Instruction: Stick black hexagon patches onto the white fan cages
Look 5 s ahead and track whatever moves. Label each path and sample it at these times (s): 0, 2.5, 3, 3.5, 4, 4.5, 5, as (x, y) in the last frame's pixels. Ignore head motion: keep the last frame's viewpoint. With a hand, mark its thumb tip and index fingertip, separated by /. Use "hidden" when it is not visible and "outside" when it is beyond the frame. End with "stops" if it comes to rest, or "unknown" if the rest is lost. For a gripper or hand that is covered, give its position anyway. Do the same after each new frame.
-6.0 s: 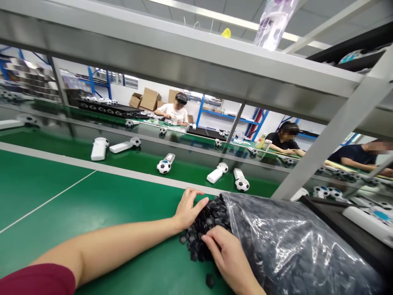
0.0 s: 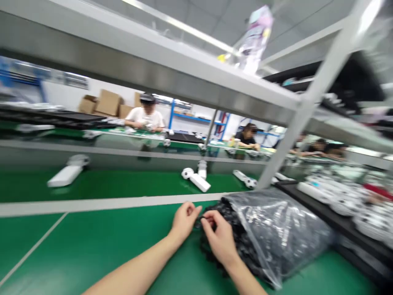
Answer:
white soccer-pattern handheld fan: (69, 171) hidden hidden (152, 178) stops

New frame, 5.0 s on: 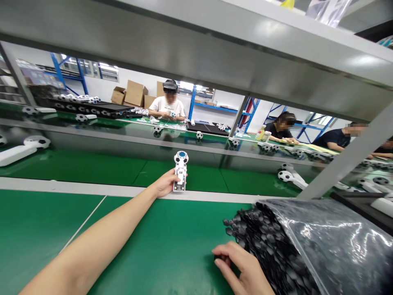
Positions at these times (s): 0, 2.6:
white soccer-pattern handheld fan: (180, 171) (192, 173)
left hand: (181, 181)/(184, 171) (180, 196)/(183, 182)

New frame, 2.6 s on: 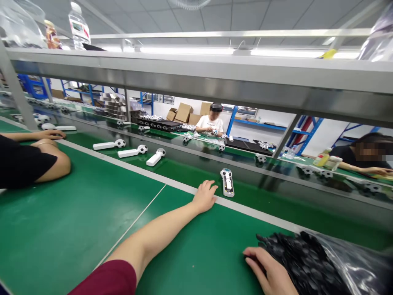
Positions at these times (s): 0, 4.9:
white soccer-pattern handheld fan: (133, 152) (189, 166)
left hand: (215, 199)/(219, 188) (188, 168)/(190, 168)

